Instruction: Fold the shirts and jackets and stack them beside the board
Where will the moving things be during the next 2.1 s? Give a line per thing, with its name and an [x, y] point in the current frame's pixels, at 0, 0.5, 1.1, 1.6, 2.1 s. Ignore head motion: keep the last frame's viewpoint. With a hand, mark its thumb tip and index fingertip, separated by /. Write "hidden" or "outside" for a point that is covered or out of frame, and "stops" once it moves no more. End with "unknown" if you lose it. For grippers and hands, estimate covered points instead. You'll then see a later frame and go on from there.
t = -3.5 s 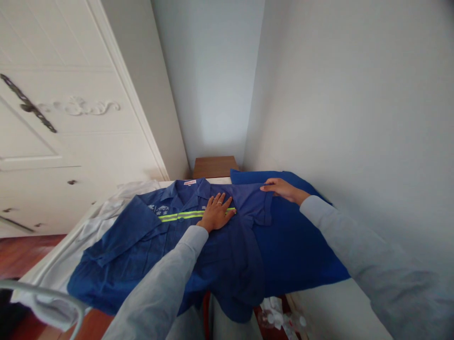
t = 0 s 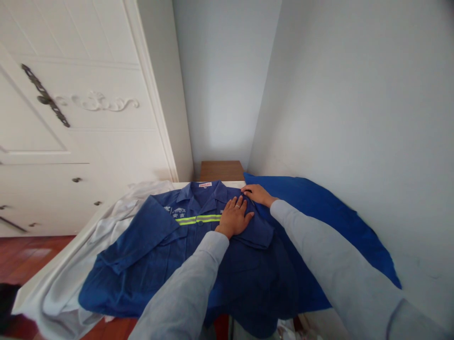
navy work shirt with reflective stripe: [193, 246] [194, 246] [191, 248] [205, 275] [205, 275]
left hand: [253, 213]/[247, 201] [253, 213]/[245, 201] [251, 208]/[247, 204] [210, 207]/[212, 206] [197, 261]/[206, 278]
right hand: [244, 193]/[239, 193] [258, 223]/[256, 217] [274, 227]/[269, 227] [283, 219]/[281, 230] [280, 227]/[282, 230]

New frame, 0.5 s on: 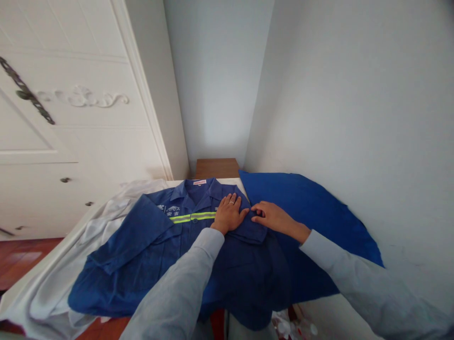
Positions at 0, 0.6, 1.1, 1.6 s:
navy work shirt with reflective stripe: [189, 244] [185, 246] [198, 272] [198, 272]
left hand: [247, 209]/[240, 197] [245, 205]/[241, 200] [204, 204]/[206, 203] [189, 259]/[199, 275]
right hand: [253, 219]/[250, 214] [268, 222]/[263, 223] [276, 214]/[275, 225] [273, 222]/[275, 225]

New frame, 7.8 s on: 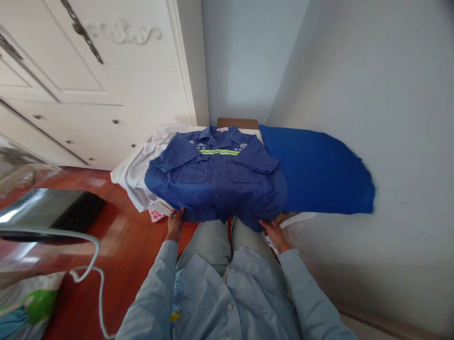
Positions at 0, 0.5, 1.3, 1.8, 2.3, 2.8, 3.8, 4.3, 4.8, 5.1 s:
navy work shirt with reflective stripe: [219, 179] [219, 189] [218, 200] [216, 206] [217, 198] [218, 185] [222, 161] [224, 160] [216, 153] [217, 156]
left hand: [184, 208]/[181, 208] [172, 231]/[172, 229] [152, 260]/[161, 240] [125, 266]/[139, 223] unknown
right hand: [258, 220]/[258, 218] [272, 230]/[271, 226] [276, 250]/[273, 247] [293, 260]/[286, 233] unknown

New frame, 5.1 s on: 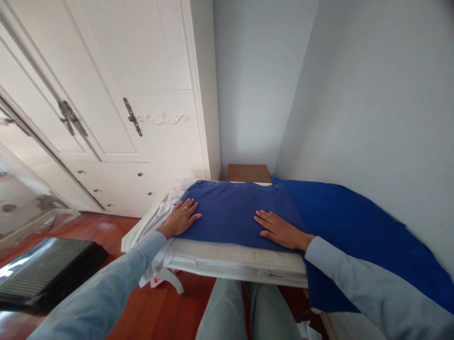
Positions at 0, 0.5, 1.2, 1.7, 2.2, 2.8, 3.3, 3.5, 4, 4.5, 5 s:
left hand: [199, 214]/[197, 203] [216, 207]/[215, 196] [218, 196]/[214, 189] [217, 196]/[213, 189] unknown
right hand: [258, 234]/[251, 219] [244, 215]/[241, 205] [253, 198]/[254, 191] [252, 198]/[254, 190] [252, 198]/[253, 190] [253, 198]/[254, 190] [253, 194]/[253, 193] [254, 190]/[252, 202] [255, 194]/[252, 208] stops

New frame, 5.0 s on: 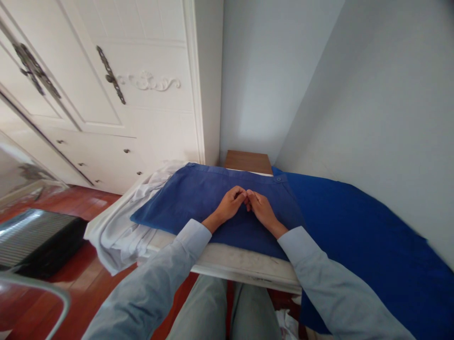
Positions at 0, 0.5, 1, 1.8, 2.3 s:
left hand: [246, 193]/[245, 199] [249, 194]/[247, 198] [250, 194]/[248, 202] [244, 194]/[244, 197] [186, 210]/[186, 213]

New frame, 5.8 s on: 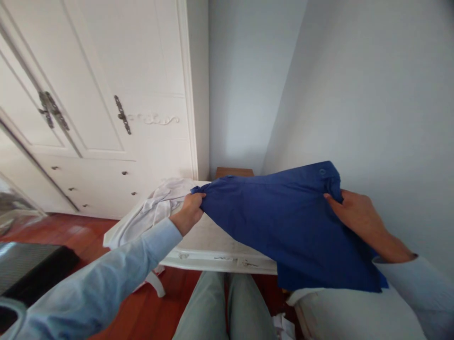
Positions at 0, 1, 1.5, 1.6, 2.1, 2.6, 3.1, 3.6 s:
navy work shirt with reflective stripe: [284, 217] [317, 215] [306, 226] [308, 222] [317, 221] [317, 222] [304, 227] [295, 214]
left hand: [208, 196]/[206, 188] [275, 158]/[273, 160] unknown
right hand: [325, 196]/[328, 205] [361, 234]/[362, 252] [348, 249]/[339, 255] [346, 250]/[332, 249] [315, 262]/[318, 268] [325, 253]/[314, 256] [261, 182]/[260, 184] unknown

